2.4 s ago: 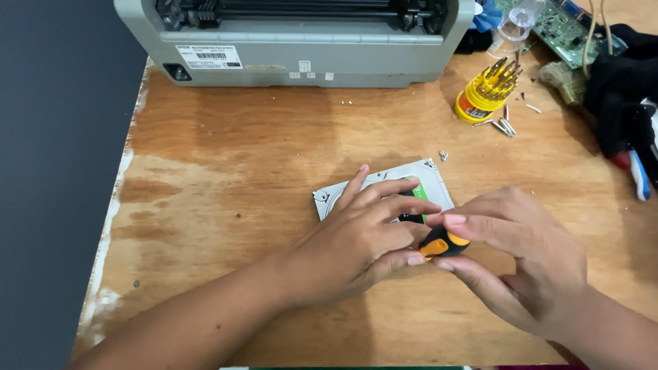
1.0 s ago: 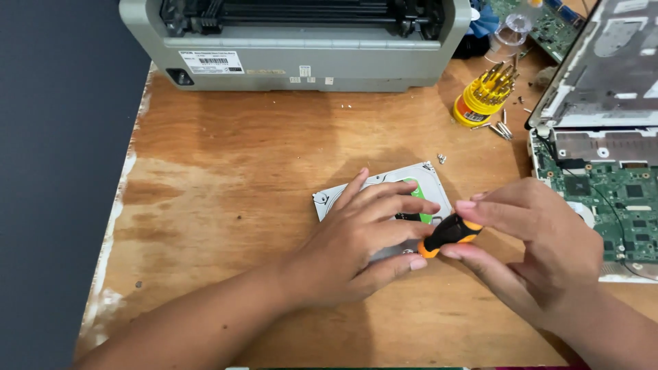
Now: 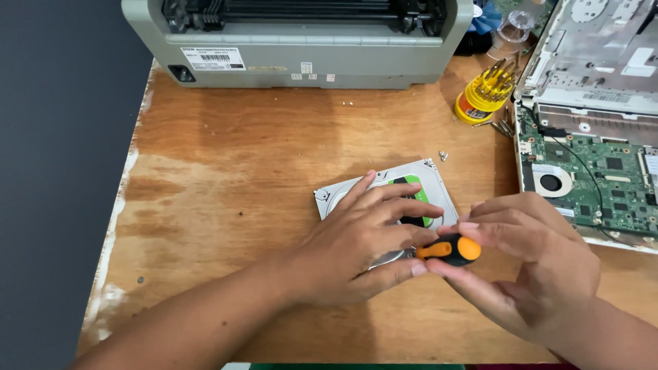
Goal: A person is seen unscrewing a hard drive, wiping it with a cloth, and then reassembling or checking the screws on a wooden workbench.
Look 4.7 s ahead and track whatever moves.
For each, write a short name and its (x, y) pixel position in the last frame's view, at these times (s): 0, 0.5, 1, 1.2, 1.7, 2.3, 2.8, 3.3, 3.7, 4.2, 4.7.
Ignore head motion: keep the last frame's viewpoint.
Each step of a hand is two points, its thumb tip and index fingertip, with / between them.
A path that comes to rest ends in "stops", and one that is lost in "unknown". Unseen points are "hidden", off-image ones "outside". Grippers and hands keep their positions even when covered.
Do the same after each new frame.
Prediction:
silver hard drive with green label: (388, 212) (386, 213) (386, 212) (388, 211) (388, 214) (384, 220) (384, 222) (370, 222) stops
black and orange screwdriver: (447, 249) (438, 252) (422, 297) (454, 254) (576, 196) (464, 153) (458, 155) (423, 250) (417, 265) (421, 266) (418, 258)
small silver screw: hidden hidden hidden hidden hidden (442, 157) (441, 159) (378, 204) hidden hidden hidden
left hand: (420, 264)/(443, 237) (417, 265)/(443, 237) (406, 281)/(429, 267) (408, 255)/(435, 231) (390, 270)/(401, 178) (355, 288)/(384, 179) (357, 282)/(381, 177) (366, 208)/(372, 202) (362, 229)/(373, 223) (365, 240)/(369, 209) (354, 238)/(362, 194)
right hand: (430, 265)/(469, 225) (441, 280)/(449, 226) (413, 315)/(424, 295) (467, 277)/(469, 232) (518, 175)/(528, 156) (466, 155)/(454, 150) (452, 157)/(454, 155) (390, 209)/(391, 208) (377, 234)/(384, 229) (377, 249)/(372, 229) (374, 243)/(372, 231)

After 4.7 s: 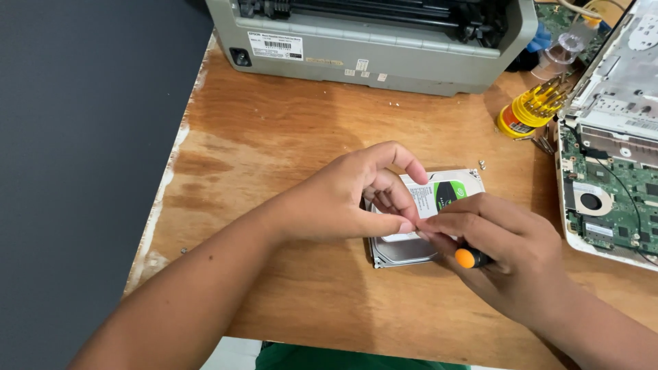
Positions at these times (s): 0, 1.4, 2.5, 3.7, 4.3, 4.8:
black and orange screwdriver: (473, 255) (418, 280) (415, 287) (427, 296) (426, 310) (432, 329)
small silver screw: hidden (375, 258) (377, 260) (380, 267) (379, 271) hidden
left hand: (411, 229)/(421, 188) (406, 194)/(406, 174) (395, 199)/(400, 177) (397, 204)/(398, 180) (397, 207)/(397, 184) (388, 224)/(388, 197)
right hand: (427, 238)/(427, 225) (400, 256)/(380, 257) (385, 265)/(384, 258) (388, 280)/(384, 264) (401, 276)/(385, 268) (409, 300)/(402, 291)

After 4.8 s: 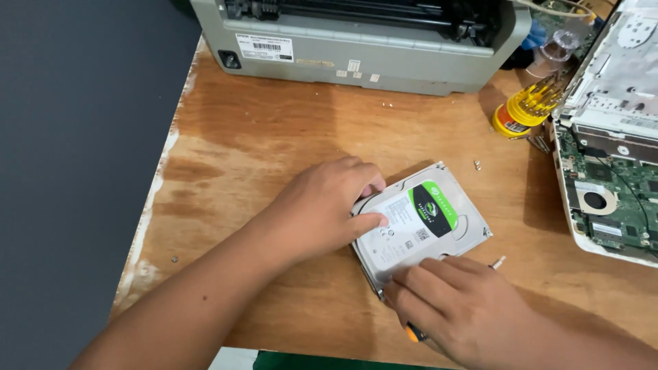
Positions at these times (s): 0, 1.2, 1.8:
silver hard drive with green label: (418, 228) (395, 238) (365, 233)
black and orange screwdriver: (422, 329) (526, 308) (488, 221)
left hand: (378, 223)/(377, 196) (413, 215)/(397, 166) (408, 309)/(414, 205)
right hand: (399, 300)/(392, 291) (428, 323)/(435, 327) (451, 224)/(449, 219)

